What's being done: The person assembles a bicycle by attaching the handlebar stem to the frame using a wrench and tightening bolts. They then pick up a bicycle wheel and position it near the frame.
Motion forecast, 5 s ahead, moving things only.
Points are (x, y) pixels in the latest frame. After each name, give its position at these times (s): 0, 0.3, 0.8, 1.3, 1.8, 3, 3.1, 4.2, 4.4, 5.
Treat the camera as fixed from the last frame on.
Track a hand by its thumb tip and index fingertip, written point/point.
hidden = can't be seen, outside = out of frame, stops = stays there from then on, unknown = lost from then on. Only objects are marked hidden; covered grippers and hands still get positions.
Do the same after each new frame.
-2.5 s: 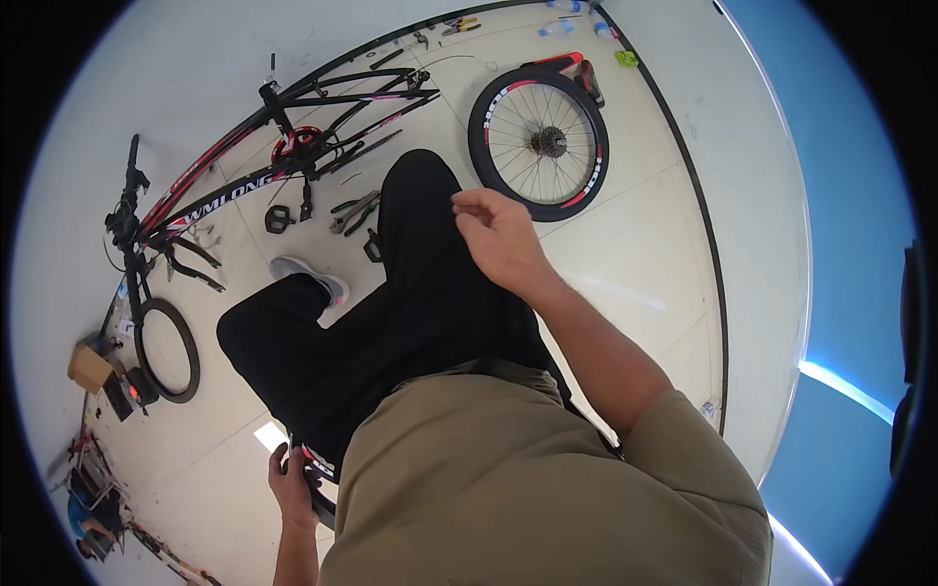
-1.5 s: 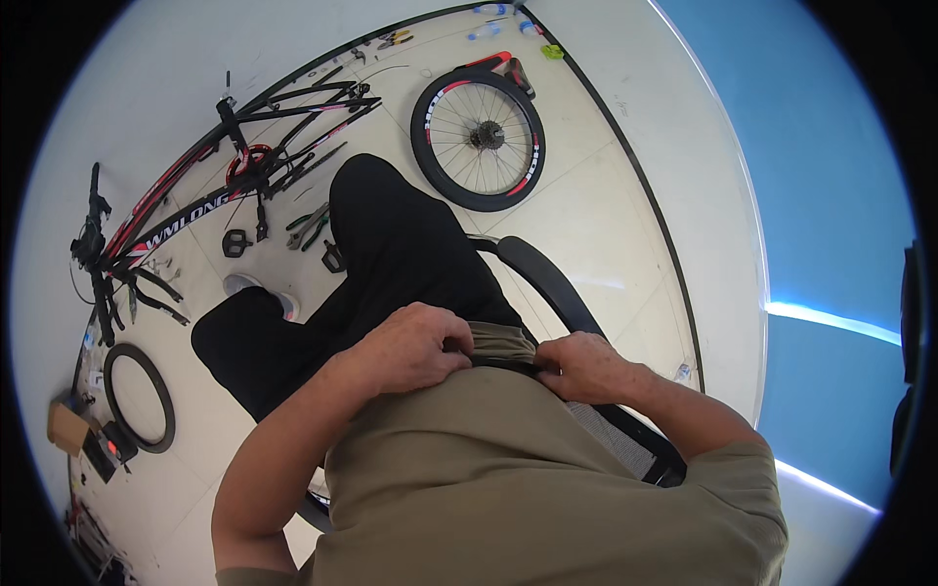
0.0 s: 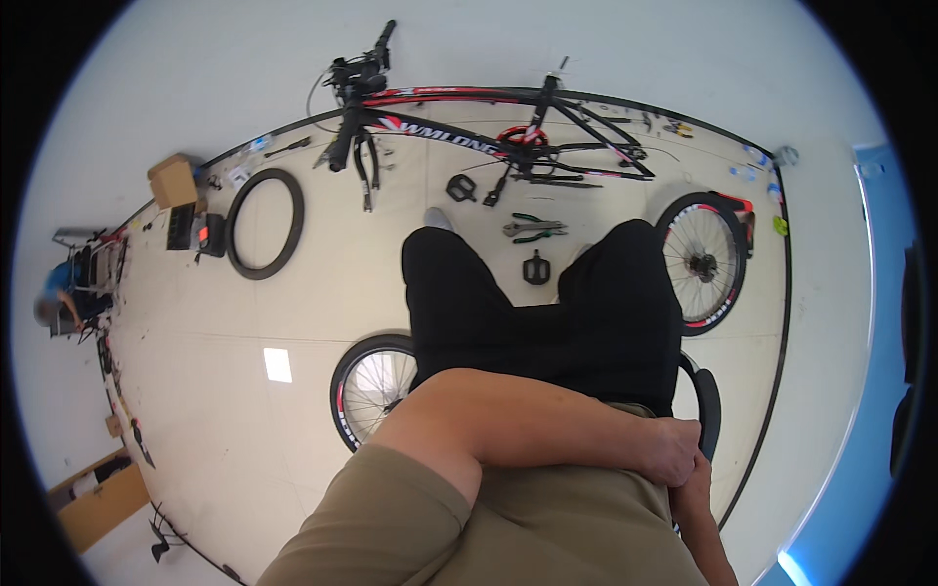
silver adjustable wrench: (531, 229) (531, 229) (531, 229) (531, 229) (531, 229) (531, 229) (531, 229) (531, 229) (526, 229) (516, 247)
left hand: (656, 475)/(653, 468) (658, 470)/(647, 465) (657, 473)/(644, 468) (655, 467)/(641, 462) (659, 469)/(647, 465) (657, 423)/(657, 413) (652, 389)/(653, 378) (438, 255)/(438, 237) (440, 258)/(440, 240) (454, 254)/(449, 235)
right hand: (670, 454)/(670, 444) (668, 455)/(660, 450) (662, 466)/(658, 469) (655, 483)/(655, 461) (660, 469)/(656, 455) (671, 492)/(671, 485) (679, 474)/(680, 468) (548, 248)/(549, 241) (555, 243)/(555, 239) (525, 276)/(531, 279)

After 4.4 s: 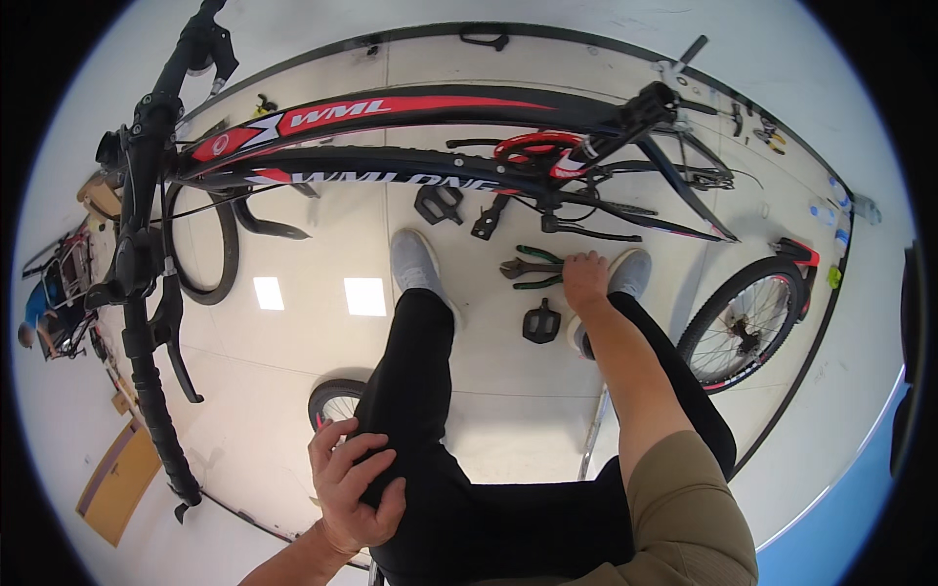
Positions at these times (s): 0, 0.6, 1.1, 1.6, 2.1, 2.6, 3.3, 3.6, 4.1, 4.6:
black and red bicycle frame: (403, 142) (403, 142) (403, 142) (403, 142) (408, 164) (413, 202) (415, 214) stops
silver adjustable wrench: (535, 268) (517, 299) (533, 438) (538, 329) (651, 280) (668, 271) (648, 268) stops
left hand: (392, 481)/(387, 456) (412, 458)/(401, 442) (399, 438)/(384, 427) (174, 377)/(147, 353) (225, 395)/(220, 368) (268, 442)/(265, 409) (284, 437)/(280, 409) (290, 430)/(284, 410) (329, 425)/(310, 397) (305, 416)/(294, 409)
right hand: (573, 273)/(574, 264) (527, 318)/(534, 322) (490, 395)/(485, 388) (506, 285)/(495, 299) (616, 207)/(624, 227) (639, 202)/(641, 214) (634, 194)/(624, 208) stops

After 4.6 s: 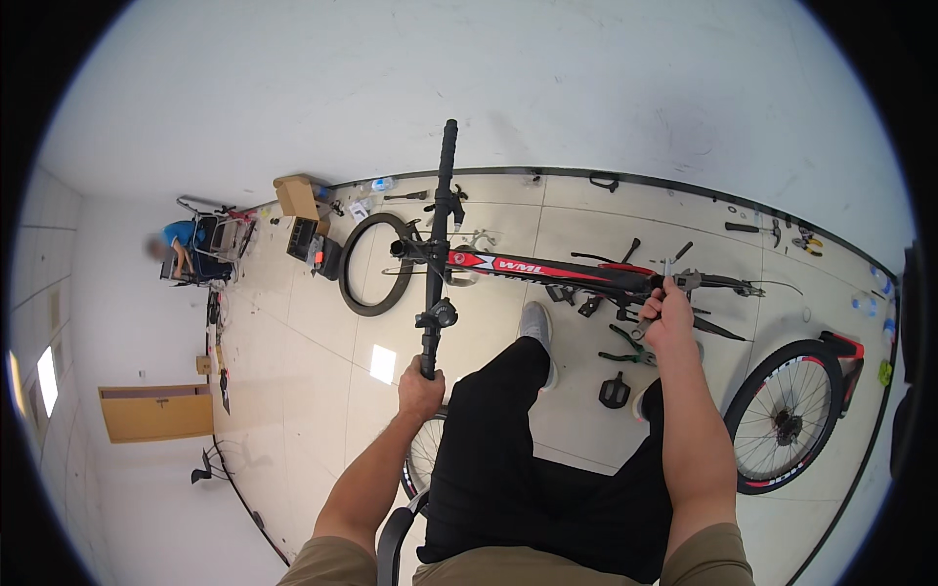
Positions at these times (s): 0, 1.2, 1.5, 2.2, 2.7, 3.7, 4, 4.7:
left hand: (437, 371)/(430, 366) (442, 364)/(432, 367) (434, 362)/(424, 365) (433, 364)/(429, 359) (427, 365)/(423, 352) (434, 368)/(427, 369) (443, 370)/(431, 363) (445, 236)/(423, 231)

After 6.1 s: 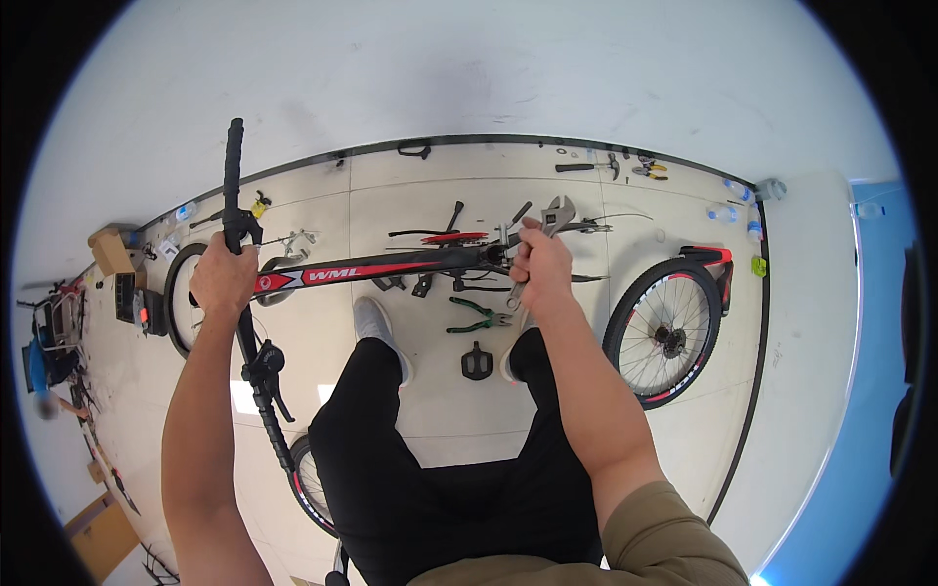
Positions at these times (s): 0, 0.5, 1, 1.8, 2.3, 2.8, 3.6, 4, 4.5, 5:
silver adjustable wrench: (536, 252) (526, 239) (526, 241) (525, 232) (521, 222) (520, 215) (512, 219) (517, 215) (534, 231) (548, 225)
right hand: (525, 229)/(523, 225) (538, 198)/(504, 218) (544, 197)/(498, 224) (502, 199)/(509, 230) (494, 203)/(511, 232) (505, 219)/(516, 223) (501, 223)/(516, 221) (508, 225)/(516, 225) (519, 222)/(516, 222) (527, 228)/(534, 229)

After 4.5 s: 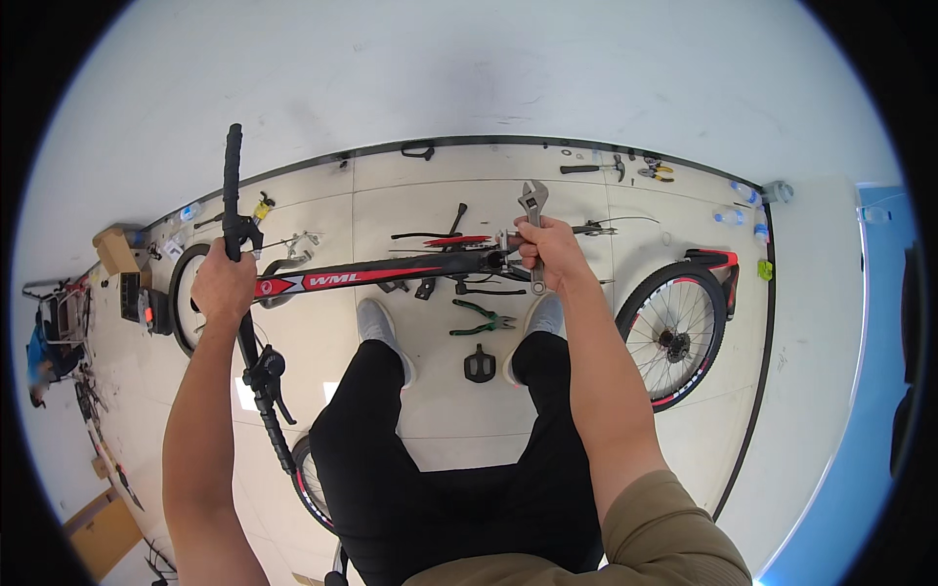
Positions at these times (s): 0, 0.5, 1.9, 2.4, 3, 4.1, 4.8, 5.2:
silver adjustable wrench: (535, 234) (549, 228) (523, 243) (520, 235) (480, 237) (550, 223) (535, 229) (523, 247)
right hand: (520, 226)/(517, 225) (528, 231)/(535, 232) (498, 225)/(506, 232) (497, 228)/(499, 229) (478, 243)/(466, 234) (527, 227)/(540, 232) (517, 220)/(518, 229) (498, 224)/(499, 229)

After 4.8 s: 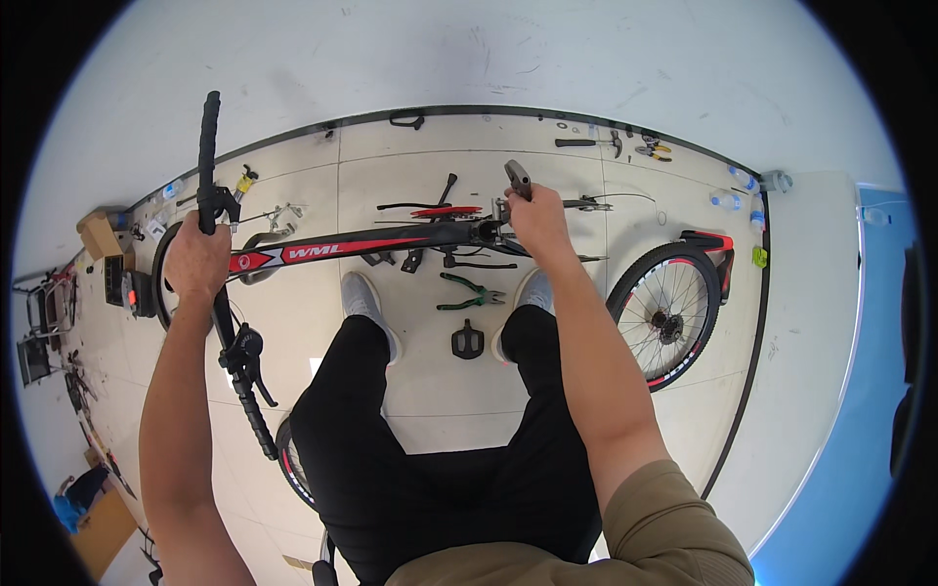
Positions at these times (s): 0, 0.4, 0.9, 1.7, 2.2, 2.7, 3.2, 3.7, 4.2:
silver adjustable wrench: (528, 201) (515, 218) (506, 188) (490, 197) (521, 213) (558, 198) (524, 209) (526, 212) (529, 220)
right hand: (509, 191)/(509, 201) (488, 195)/(489, 199) (479, 191)/(485, 195) (463, 203)/(476, 198) (506, 180)/(508, 191) (539, 181)/(536, 188) (506, 211)/(501, 209) (510, 214)/(510, 220) (502, 197)/(508, 203)

